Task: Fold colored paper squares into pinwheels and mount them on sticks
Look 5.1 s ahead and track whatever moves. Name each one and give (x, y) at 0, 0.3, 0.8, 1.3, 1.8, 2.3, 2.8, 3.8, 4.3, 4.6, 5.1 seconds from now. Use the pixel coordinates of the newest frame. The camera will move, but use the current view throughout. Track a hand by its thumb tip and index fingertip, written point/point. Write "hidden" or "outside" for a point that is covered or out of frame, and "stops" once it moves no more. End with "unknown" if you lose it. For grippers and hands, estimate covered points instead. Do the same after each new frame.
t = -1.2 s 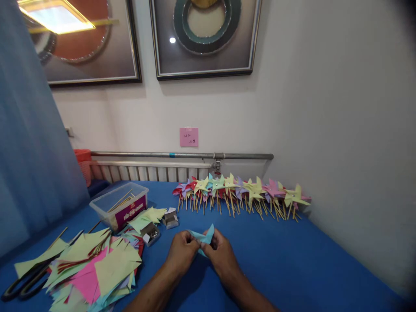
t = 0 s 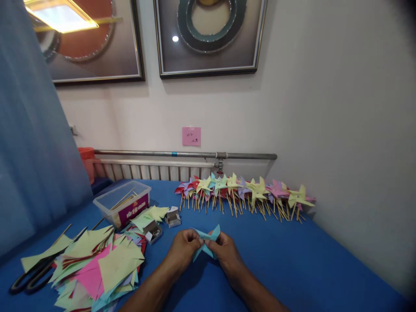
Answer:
light blue paper pinwheel: (206, 242) (207, 242) (206, 241) (206, 241) (213, 234) stops
left hand: (203, 241)/(198, 246) (162, 200)/(163, 203) unknown
right hand: (204, 239)/(206, 238) (205, 237)/(207, 238) (205, 238)/(207, 239) (205, 238)/(207, 239) (212, 230)/(212, 229) (211, 231)/(215, 230) (210, 230)/(214, 231) stops

